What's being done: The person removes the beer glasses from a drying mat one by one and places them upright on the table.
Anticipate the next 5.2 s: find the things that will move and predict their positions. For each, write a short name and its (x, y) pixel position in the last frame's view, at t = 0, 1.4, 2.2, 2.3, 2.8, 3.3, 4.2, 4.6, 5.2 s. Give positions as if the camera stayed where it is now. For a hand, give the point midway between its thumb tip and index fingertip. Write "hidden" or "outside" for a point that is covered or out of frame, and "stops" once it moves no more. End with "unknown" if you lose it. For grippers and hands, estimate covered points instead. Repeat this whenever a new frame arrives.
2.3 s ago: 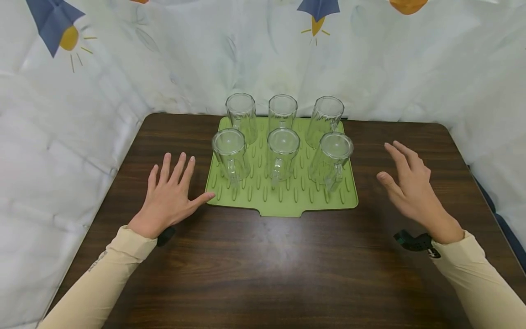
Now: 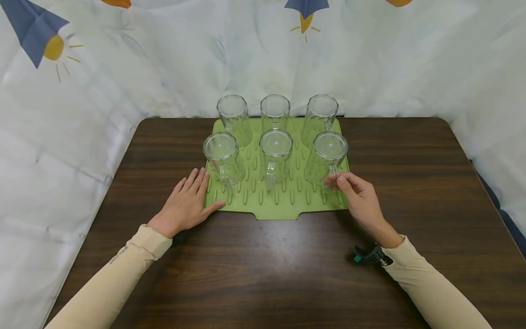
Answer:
clear glass beer mug: (325, 159) (324, 159) (326, 155) (327, 154) (339, 148) (354, 134) (352, 127) (344, 130) (334, 147)
right hand: (328, 180) (321, 185) (323, 180) (324, 180) (337, 175) (354, 167) (348, 162) (338, 167) (325, 188)

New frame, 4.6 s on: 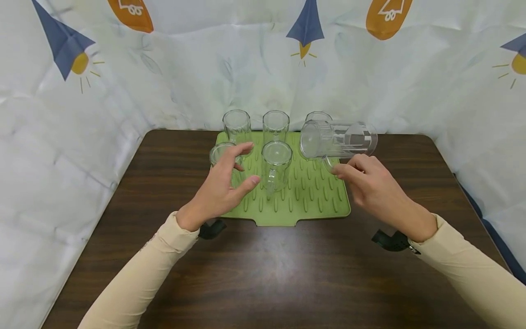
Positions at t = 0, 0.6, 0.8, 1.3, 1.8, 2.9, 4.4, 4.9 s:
clear glass beer mug: (338, 140) (329, 154) (327, 159) (323, 165) (320, 169) (319, 164) (315, 153) (316, 152)
left hand: (248, 160) (277, 161) (280, 161) (287, 168) (292, 171) (290, 169) (285, 159) (286, 158)
right hand: (333, 172) (321, 190) (321, 194) (317, 202) (315, 205) (312, 202) (341, 179) (338, 177)

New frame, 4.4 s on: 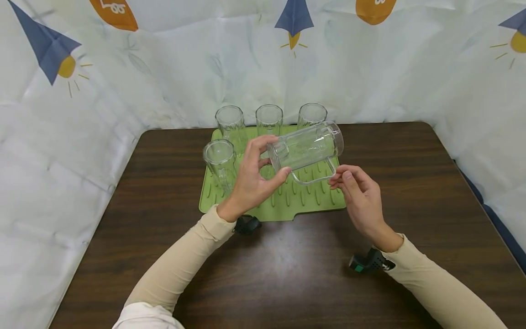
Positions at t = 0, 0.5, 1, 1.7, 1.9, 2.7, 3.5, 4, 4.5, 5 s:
clear glass beer mug: (306, 146) (307, 146) (310, 145) (311, 147) (312, 147) (315, 149) (327, 140) (338, 126) (352, 119) (366, 113)
left hand: (276, 154) (277, 153) (280, 154) (280, 153) (280, 153) (279, 153) (254, 149) (228, 144) (210, 152) (193, 165)
right hand: (333, 172) (331, 170) (330, 167) (331, 169) (332, 170) (339, 172) (356, 165) (364, 151) (375, 147) (384, 142)

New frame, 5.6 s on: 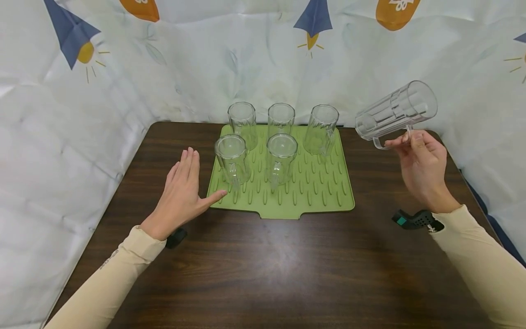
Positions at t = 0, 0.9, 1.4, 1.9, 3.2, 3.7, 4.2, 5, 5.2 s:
clear glass beer mug: (395, 111) (391, 116) (383, 121) (375, 125) (366, 130) stops
left hand: (201, 173) (212, 189) (214, 192) unknown
right hand: (406, 136) (397, 135) (387, 137) (377, 140) (367, 142) (365, 139) (371, 135) (381, 130) (381, 131)

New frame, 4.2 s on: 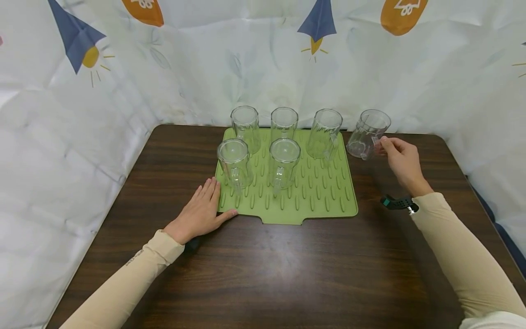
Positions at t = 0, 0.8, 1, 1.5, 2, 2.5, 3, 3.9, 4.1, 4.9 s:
right hand: (375, 140) (385, 135) (385, 136) (370, 146) (350, 159) (335, 168) (321, 177) (303, 185) (301, 184) (283, 186)

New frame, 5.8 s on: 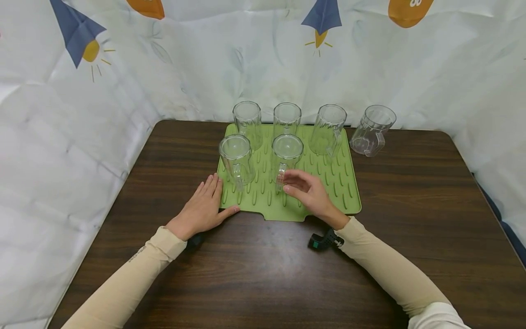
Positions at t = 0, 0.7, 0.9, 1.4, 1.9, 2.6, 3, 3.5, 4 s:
clear glass beer mug: (286, 160) (286, 160) (286, 160) (287, 160) (289, 160) (294, 157) (296, 156) (302, 151) (310, 150)
right hand: (275, 182) (269, 185) (267, 184) (272, 182) (278, 184) (288, 183) (292, 183) (302, 181) (311, 181)

